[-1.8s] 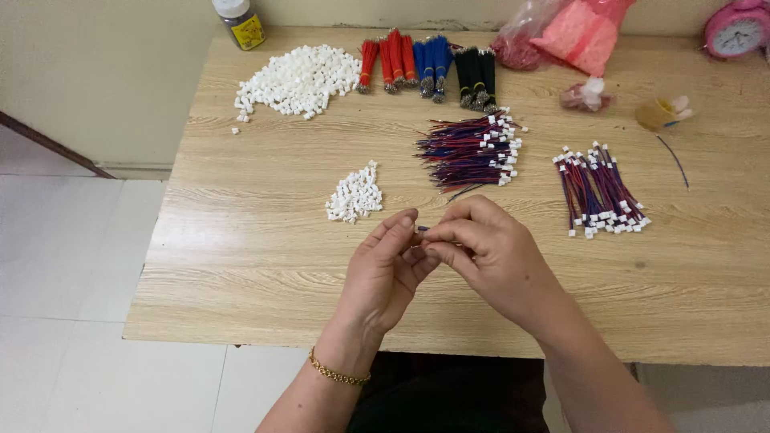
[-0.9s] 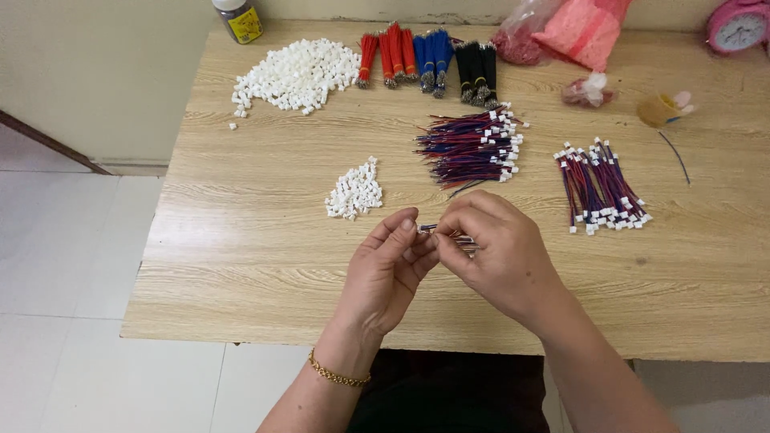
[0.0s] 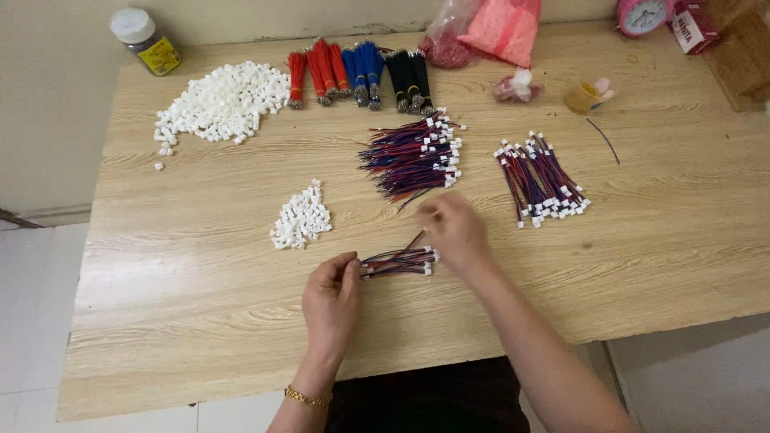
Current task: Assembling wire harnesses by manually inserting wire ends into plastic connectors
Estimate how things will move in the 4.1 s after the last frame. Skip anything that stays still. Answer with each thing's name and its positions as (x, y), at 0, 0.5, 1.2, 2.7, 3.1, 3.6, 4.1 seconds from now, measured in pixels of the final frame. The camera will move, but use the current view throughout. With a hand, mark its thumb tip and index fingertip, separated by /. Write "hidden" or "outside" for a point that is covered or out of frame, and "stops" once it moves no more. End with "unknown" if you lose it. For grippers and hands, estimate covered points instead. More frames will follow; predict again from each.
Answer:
red, blue and black wire harness: hidden (416, 179) (413, 182) (389, 246) (367, 265) stops
left hand: (353, 262)/(353, 255) (350, 263)/(353, 257) (353, 265)/(352, 249) (339, 268)/(347, 270) (361, 272)/(363, 273) (366, 261)/(363, 256) (362, 257)/(360, 255)
right hand: (424, 222)/(421, 215) (440, 184)/(445, 177) (445, 185)/(443, 174) (436, 242)/(426, 224) (369, 268)/(365, 268) stops

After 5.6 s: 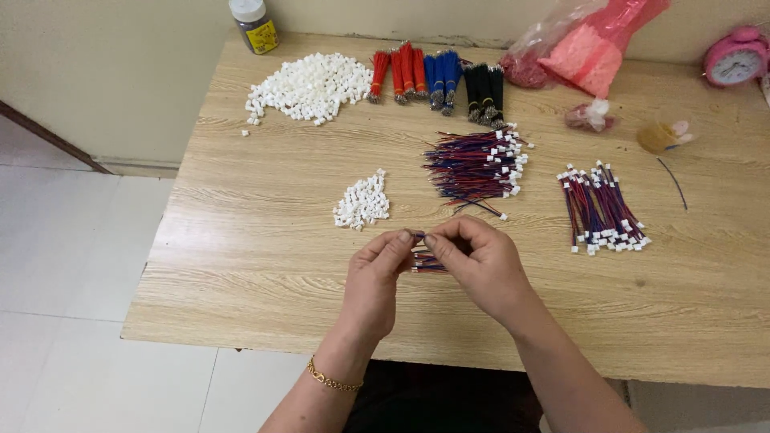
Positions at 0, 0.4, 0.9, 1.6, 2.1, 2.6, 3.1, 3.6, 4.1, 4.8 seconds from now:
red, blue and black wire harness: (422, 237) (424, 238) (440, 243) (437, 243) (444, 241) (448, 231) (443, 231) stops
small white plastic connector: hidden hidden hidden hidden (379, 212) (421, 219) (424, 226) (424, 229) (427, 232) (428, 234)
left hand: (407, 234)/(415, 234) (407, 234)/(414, 236) (362, 215)/(373, 216) (383, 214)/(382, 214) (386, 213)/(384, 209) (413, 217)/(426, 207) (414, 224)/(426, 214) (415, 230)/(425, 218) stops
right hand: (429, 241)/(428, 241) (434, 242)/(432, 246) (443, 245)/(441, 246) (443, 246)/(441, 248) (449, 245)/(447, 247) (450, 235)/(448, 238) (444, 236)/(442, 241) (446, 234)/(447, 239) (450, 240)/(453, 245) (447, 239)/(448, 247)

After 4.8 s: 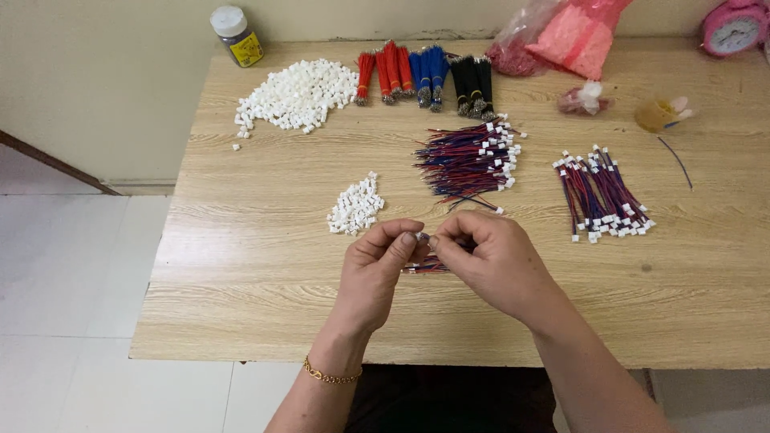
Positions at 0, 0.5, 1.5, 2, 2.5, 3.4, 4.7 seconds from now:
red, blue and black wire harness: (474, 201) (474, 201) (474, 201) (474, 201) (474, 201) (474, 201) (442, 229)
left hand: (409, 235)/(417, 225) (408, 237)/(415, 229) (402, 224)/(409, 218) (404, 230)/(412, 222) (404, 233)/(411, 225) (413, 248)/(418, 241) (436, 239)/(441, 220)
right hand: (435, 242)/(437, 249) (431, 243)/(432, 248) (423, 232)/(416, 226) (426, 243)/(428, 243) (431, 236)/(439, 243) (429, 251)/(429, 246) (447, 234)/(444, 214)

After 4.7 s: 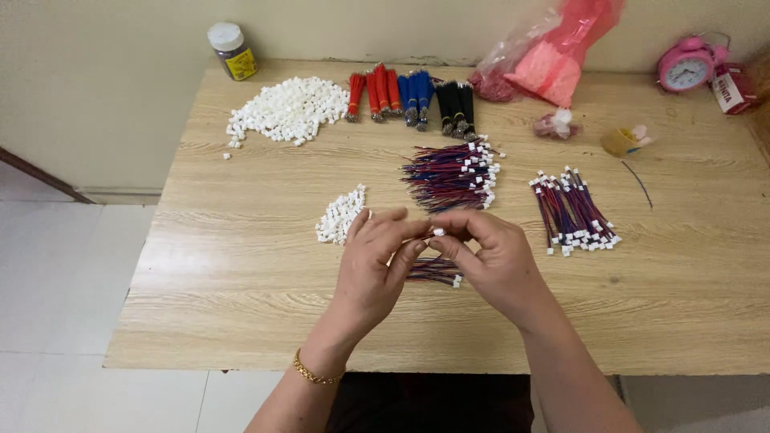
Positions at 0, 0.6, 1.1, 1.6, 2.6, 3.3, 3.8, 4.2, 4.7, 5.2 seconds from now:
red, blue and black wire harness: (427, 235) (430, 238) (413, 257) (414, 253) (406, 258) (396, 278) stops
left hand: (421, 244)/(426, 226) (387, 255)/(392, 255) (404, 260)/(407, 260) (410, 254)/(410, 248) (398, 259)/(399, 264) (388, 274)/(391, 273) (382, 262)/(391, 261) (385, 269)/(390, 270) (382, 268)/(393, 273) (379, 272)/(390, 271)
right hand: (432, 239)/(429, 220) (467, 232)/(468, 215) (418, 254)/(411, 256) (420, 249)/(415, 253) (413, 257)/(406, 242) (399, 281)/(399, 282) (409, 274)/(404, 277) (405, 279)/(401, 281) (404, 275)/(404, 275) (406, 275)/(407, 277)

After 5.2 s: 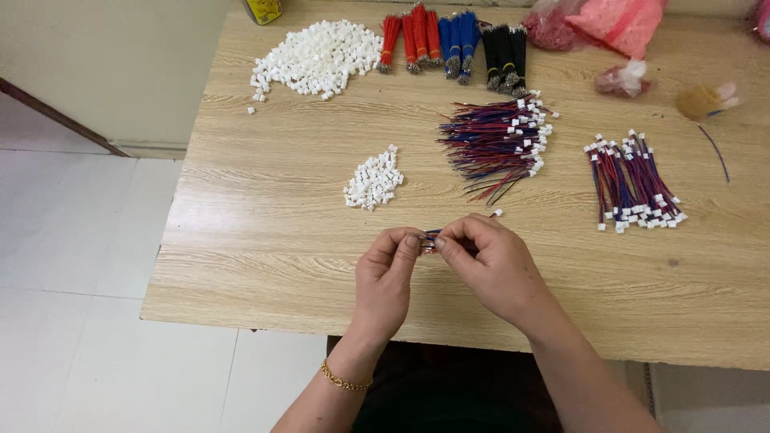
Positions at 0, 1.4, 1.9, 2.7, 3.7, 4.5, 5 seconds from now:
red, blue and black wire harness: (433, 241) (437, 230) (440, 232) (447, 232) (454, 234) stops
small white plastic connector: hidden hidden hidden (402, 210) (433, 231) stops
left hand: (411, 236)/(422, 236) (374, 210)/(366, 198) (369, 206)/(369, 206) (400, 214)/(397, 208) (423, 223)/(437, 229) (429, 228)/(437, 238) (428, 230)/(435, 240)
right hand: (440, 241)/(441, 243) (441, 234)/(441, 237) (445, 229)/(442, 233) (450, 233)/(447, 235) (459, 242)/(462, 244) (462, 240)/(465, 248) (456, 245)/(460, 249)

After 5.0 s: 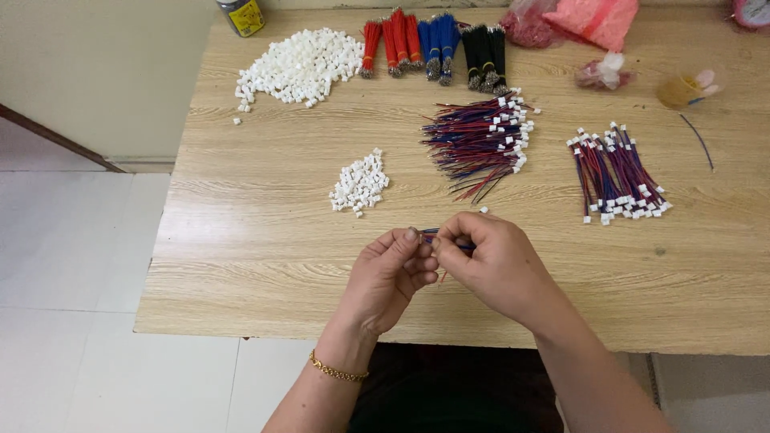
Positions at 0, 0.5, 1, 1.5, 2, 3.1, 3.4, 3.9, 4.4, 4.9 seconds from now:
red, blue and black wire harness: (437, 237) (431, 235) (424, 230) (422, 235) (430, 235) (440, 236) (445, 238) (448, 229) (454, 223) (454, 223)
red, blue and black wire harness: hidden hidden hidden hidden hidden hidden hidden hidden (484, 151) (486, 133)
small white plastic connector: (421, 237) (421, 234) (409, 227) (413, 231) (414, 230) (419, 232) (423, 231) (413, 228) hidden hidden
left hand: (412, 232)/(420, 241) (414, 230)/(419, 240) (399, 218)/(405, 223) (401, 222)/(408, 220) (403, 224)/(414, 222) (406, 227)/(418, 223) (415, 228)/(422, 224) (409, 230)/(408, 227) (414, 222)/(417, 220) (427, 193)/(416, 162)
right hand: (438, 246)/(443, 250) (433, 242)/(436, 249) (426, 236)/(420, 237) (419, 240)/(412, 233) (417, 245)/(430, 243) (434, 234)/(443, 239) (432, 232)/(440, 239) (483, 202)/(485, 195) (512, 153)/(518, 151) (523, 140)/(525, 128)

